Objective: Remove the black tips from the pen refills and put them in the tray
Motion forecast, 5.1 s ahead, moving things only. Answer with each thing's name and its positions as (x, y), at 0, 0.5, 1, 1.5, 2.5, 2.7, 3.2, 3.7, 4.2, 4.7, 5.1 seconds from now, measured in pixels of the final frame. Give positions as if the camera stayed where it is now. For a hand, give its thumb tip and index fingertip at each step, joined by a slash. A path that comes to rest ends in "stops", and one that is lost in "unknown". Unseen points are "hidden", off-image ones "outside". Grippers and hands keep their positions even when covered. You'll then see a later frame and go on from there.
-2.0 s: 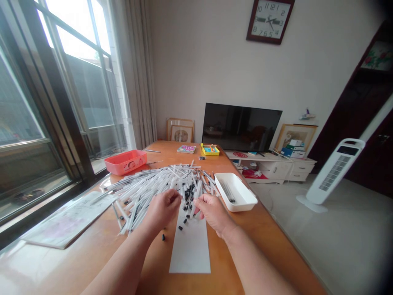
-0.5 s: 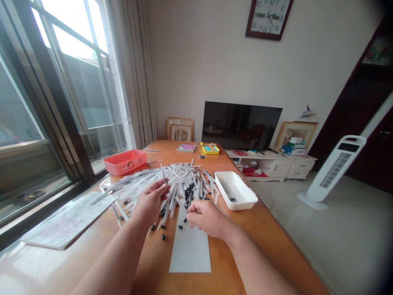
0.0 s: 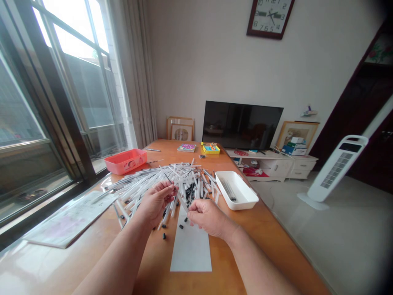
translucent pen barrel: (185, 206) (185, 204) (187, 201) (196, 191) (193, 195) (190, 198) stops
thin pen refill: (171, 184) (175, 185) (180, 185) hidden hidden hidden hidden hidden hidden hidden hidden
left hand: (176, 187)/(173, 187) (177, 188)/(176, 187) (177, 186)/(181, 183) (176, 199)/(181, 197) (180, 189)/(180, 190) (177, 187)/(179, 188) (180, 189)/(180, 191) (182, 189)/(181, 191) (181, 190)/(181, 189) (180, 188)/(179, 189) (177, 187)/(181, 183)
right hand: (190, 216)/(191, 218) (190, 214)/(191, 217) (190, 211)/(192, 213) (196, 199)/(197, 201) (197, 202)/(197, 204) (196, 206)/(195, 207) (197, 208)/(196, 210) (198, 207)/(196, 209) (197, 201)/(198, 209) (192, 204)/(195, 202) (196, 196)/(194, 207)

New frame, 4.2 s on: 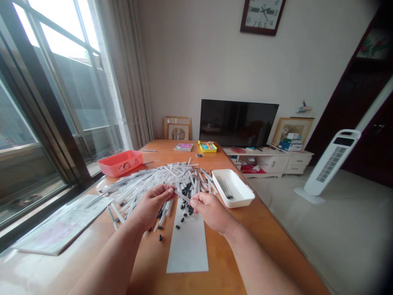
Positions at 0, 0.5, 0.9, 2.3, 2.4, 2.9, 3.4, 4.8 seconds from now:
left hand: (175, 191)/(176, 190) (174, 189)/(174, 190) (172, 188)/(176, 184) (171, 187)/(173, 188) (172, 187)/(173, 189) (171, 187)/(175, 187) (169, 185)/(172, 182) (176, 186)/(179, 186)
right hand: (192, 201)/(193, 209) (187, 204)/(190, 202) (191, 196)/(190, 207) (190, 196)/(188, 208) (190, 196)/(189, 208) (190, 198)/(189, 205) (192, 195)/(191, 205) (194, 195)/(194, 201)

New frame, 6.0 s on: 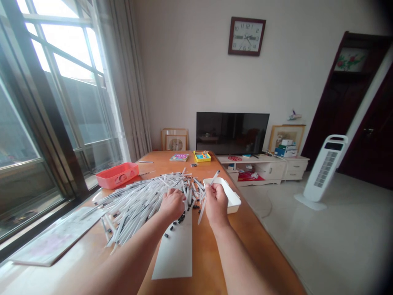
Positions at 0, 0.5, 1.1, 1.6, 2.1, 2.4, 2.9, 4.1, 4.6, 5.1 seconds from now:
translucent pen barrel: (213, 181) (213, 181) (211, 182) (205, 187) (201, 190) (199, 190) (197, 191) (193, 194) stops
left hand: (182, 204)/(187, 203) (185, 206)/(186, 204) (179, 211)/(180, 210) (185, 198)/(184, 201) (176, 192)/(175, 194) (178, 195)/(181, 199) (180, 197)/(185, 198) (178, 198)/(177, 199) stops
right hand: (208, 184)/(208, 187) (208, 184)/(208, 187) (207, 186)/(207, 189) (203, 187)/(203, 190) (199, 189)/(200, 194) (199, 188)/(198, 192) (199, 187)/(198, 190) (188, 194)/(190, 194) (188, 195)/(189, 196) (185, 195)/(186, 197)

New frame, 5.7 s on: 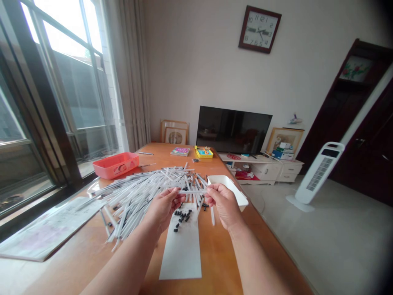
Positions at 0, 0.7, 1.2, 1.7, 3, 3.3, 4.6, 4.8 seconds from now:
translucent pen barrel: (198, 192) (232, 195) (226, 195) hidden hidden hidden hidden hidden
thin pen refill: hidden hidden hidden (213, 192) (192, 202) (201, 196) (203, 193) (203, 193)
left hand: (180, 189)/(180, 189) (178, 186)/(176, 189) (171, 186)/(169, 186) (174, 200)/(173, 201) (188, 198)/(187, 203) unknown
right hand: (210, 187)/(208, 189) (235, 194)/(233, 194) (233, 193)/(230, 195) (219, 189)/(217, 191) (198, 203)/(193, 202) (203, 196)/(199, 196) stops

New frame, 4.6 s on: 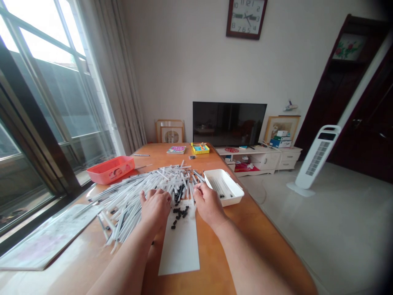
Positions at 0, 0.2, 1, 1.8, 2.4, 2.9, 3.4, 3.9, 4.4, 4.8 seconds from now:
thin pen refill: (196, 189) (196, 189) (206, 182) (213, 178) (204, 182) hidden hidden hidden hidden hidden
translucent pen barrel: hidden hidden (171, 186) (187, 190) (189, 197) (174, 194) (170, 189) (170, 189) (172, 191) (183, 193)
small black pen tip: hidden hidden hidden hidden hidden hidden hidden (183, 216) (185, 205) (196, 187)
left hand: (169, 201)/(171, 203) (167, 201)/(168, 204) (160, 187)/(163, 188) (175, 191)/(176, 193) (187, 204)/(189, 207) (177, 192)/(177, 196) (174, 192)/(173, 194) (174, 193)/(173, 194) (176, 195)/(176, 196) (183, 203)/(184, 201)
right hand: (197, 190)/(194, 191) (197, 190)/(194, 191) (202, 181)/(198, 184) (203, 180)/(200, 183) (202, 179)/(194, 183) (192, 208)/(188, 208) (189, 218)/(184, 217) (187, 218)/(184, 219) (187, 208)/(187, 205) (198, 190)/(198, 188)

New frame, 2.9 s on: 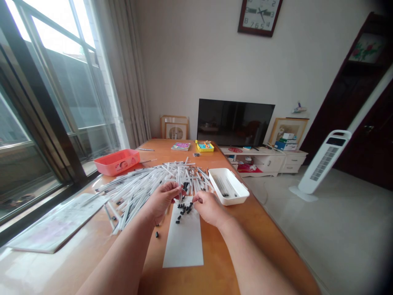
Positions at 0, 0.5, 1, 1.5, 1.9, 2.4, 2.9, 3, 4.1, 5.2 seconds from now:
translucent pen barrel: (181, 189) (176, 184) (176, 184) (179, 186) (190, 188) (196, 192) stops
small black pen tip: hidden hidden (187, 212) (191, 201) (203, 184) (205, 182) (204, 184) (204, 184) hidden hidden
left hand: (184, 187)/(183, 191) (181, 187)/(179, 189) (181, 188)/(179, 189) (183, 190)/(182, 191) (190, 199)/(191, 196) (194, 204)/(194, 203) stops
right hand: (197, 204)/(193, 204) (194, 213)/(188, 213) (192, 214)/(189, 214) (192, 204)/(193, 201) (205, 186)/(204, 185) (208, 185)/(206, 182) (207, 186)/(205, 183) (207, 186)/(205, 183) (205, 184)/(209, 192) (205, 181)/(203, 187)

